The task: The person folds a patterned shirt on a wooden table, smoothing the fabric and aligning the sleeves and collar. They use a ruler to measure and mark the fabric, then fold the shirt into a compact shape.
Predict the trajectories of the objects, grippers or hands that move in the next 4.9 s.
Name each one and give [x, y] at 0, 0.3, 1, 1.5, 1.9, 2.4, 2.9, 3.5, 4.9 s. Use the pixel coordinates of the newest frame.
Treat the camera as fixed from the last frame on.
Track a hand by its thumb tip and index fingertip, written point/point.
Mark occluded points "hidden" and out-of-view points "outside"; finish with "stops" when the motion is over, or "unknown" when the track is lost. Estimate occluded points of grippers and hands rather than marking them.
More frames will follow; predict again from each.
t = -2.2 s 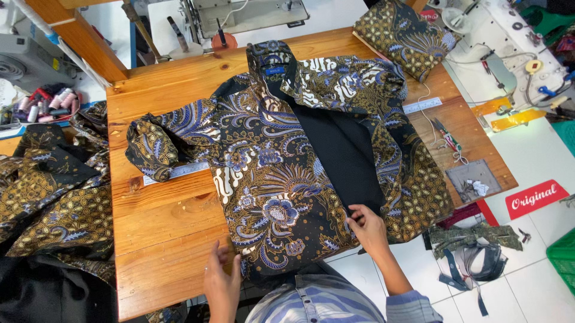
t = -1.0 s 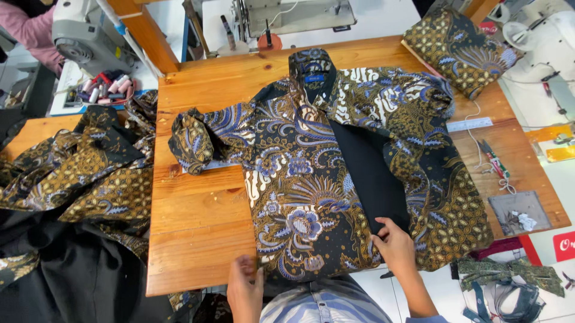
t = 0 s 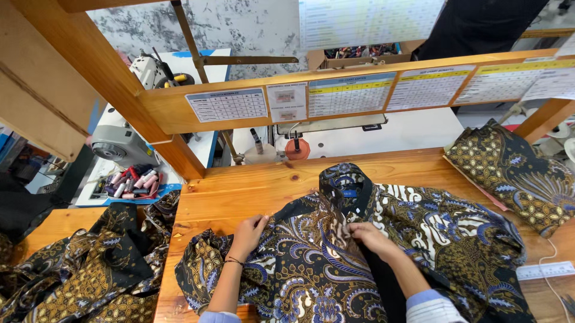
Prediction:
brown and blue batik shirt: [355, 265] [354, 259] [355, 270] [368, 293] [375, 299] [366, 322] outside outside [503, 288]
left hand: [267, 217]/[263, 220] [263, 199]/[261, 203] [274, 203]/[266, 203] outside [260, 319]/[246, 306] outside outside [417, 233]/[392, 224] [489, 249]/[481, 249]
right hand: [354, 233]/[342, 229] [327, 235]/[320, 238] [345, 181]/[342, 171] [359, 271]/[367, 264] [360, 267]/[370, 263] outside/[367, 314] outside outside outside

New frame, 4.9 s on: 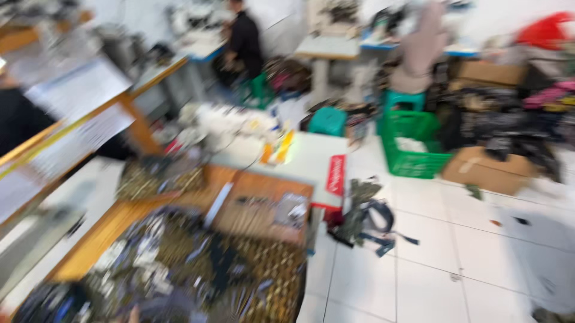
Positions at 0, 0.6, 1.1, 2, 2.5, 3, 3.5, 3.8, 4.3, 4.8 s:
brown and blue batik shirt: [171, 274] outside outside outside outside outside outside outside outside outside
left hand: [153, 262]/[154, 265] outside outside outside outside outside outside outside stops

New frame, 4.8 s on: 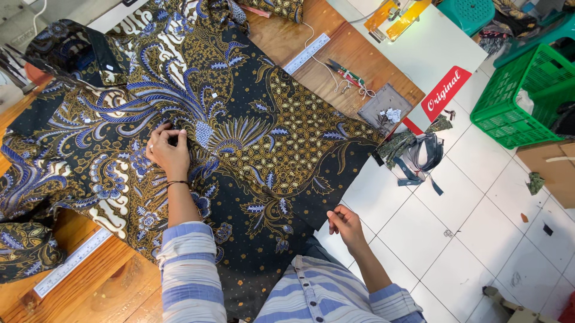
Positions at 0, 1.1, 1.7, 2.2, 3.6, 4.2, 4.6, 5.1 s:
brown and blue batik shirt: [196, 141] [194, 142] [195, 143] [194, 142] [196, 139] [210, 147] stops
left hand: [185, 131]/[181, 135] [185, 131]/[182, 135] [186, 130]/[181, 134] [185, 130]/[180, 134] [180, 133]/[178, 123] [195, 135]/[190, 133] stops
right hand: [329, 212]/[332, 219] [319, 217]/[324, 222] [320, 217]/[323, 222] [318, 219]/[321, 224] [312, 223]/[311, 221] [322, 225]/[322, 225] stops

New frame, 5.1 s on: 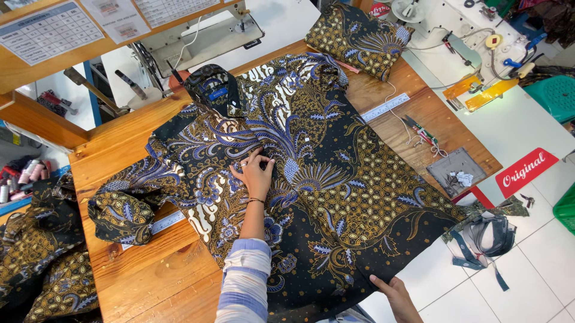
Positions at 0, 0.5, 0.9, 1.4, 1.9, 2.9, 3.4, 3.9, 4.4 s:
brown and blue batik shirt: [282, 174] [284, 172] [284, 171] [281, 176] [279, 194] [274, 215] [266, 192] [261, 181] [263, 189]
left hand: [275, 160]/[271, 163] [276, 157]/[272, 161] [274, 157]/[271, 161] [275, 164]/[275, 160] [316, 212]/[284, 189] [318, 235]/[281, 212] [253, 190]/[257, 187] [212, 122]/[204, 114] [214, 121]/[209, 116]
right hand: [372, 275]/[370, 277] [371, 274]/[369, 275] [371, 273]/[369, 276] [372, 275]/[370, 274] [339, 299]/[339, 296] [330, 171]/[330, 148] [246, 140]/[226, 130] [238, 113]/[232, 109] [232, 129]/[224, 122]

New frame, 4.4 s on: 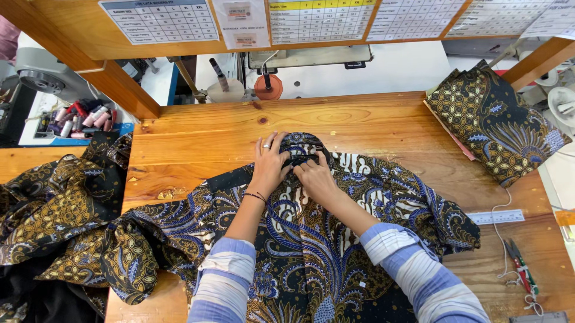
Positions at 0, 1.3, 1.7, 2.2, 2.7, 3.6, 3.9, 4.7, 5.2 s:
left hand: [289, 169]/[286, 162] [303, 220]/[284, 193] [321, 233]/[315, 203] [327, 224]/[312, 194] [328, 227]/[313, 194] [328, 228]/[312, 196] [329, 228]/[311, 197] [326, 229]/[309, 198] [303, 275]/[298, 248]
right hand: [305, 183]/[299, 172] [305, 187]/[298, 180] [289, 205]/[288, 181] [351, 191]/[351, 172] [352, 257]/[355, 230] [399, 256]/[399, 250] [362, 251]/[361, 247] [380, 270]/[384, 249] [293, 304]/[297, 273]

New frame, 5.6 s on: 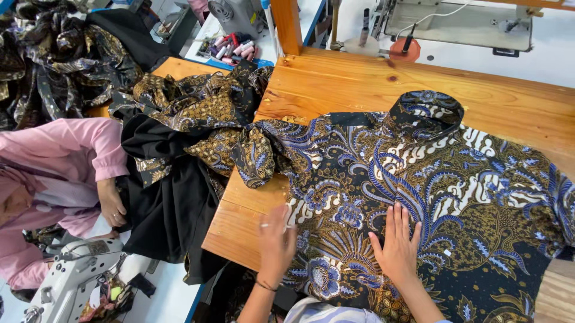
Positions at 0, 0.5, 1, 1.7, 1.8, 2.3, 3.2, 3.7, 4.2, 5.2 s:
brown and blue batik shirt: [391, 233] [385, 209] [375, 202] [373, 198] [373, 204] [367, 244] [381, 222] [394, 205] [388, 209] [382, 209]
red and green thread snips: outside outside outside outside outside outside outside outside [533, 206] [452, 233]
left hand: [294, 223]/[280, 203] [307, 194]/[289, 169] [303, 183]/[285, 165] [399, 210]/[390, 176] [398, 212]/[390, 178] [385, 285]/[382, 247] [392, 164]/[394, 154] [435, 207]/[445, 191] [455, 239]/[443, 234] [450, 240]/[439, 238]
right hand: [372, 231]/[393, 206] [363, 203]/[380, 179] [358, 196]/[371, 173] [437, 211]/[478, 204] [440, 210]/[482, 204] outside outside outside [539, 211]/[535, 204] [456, 233]/[472, 229]

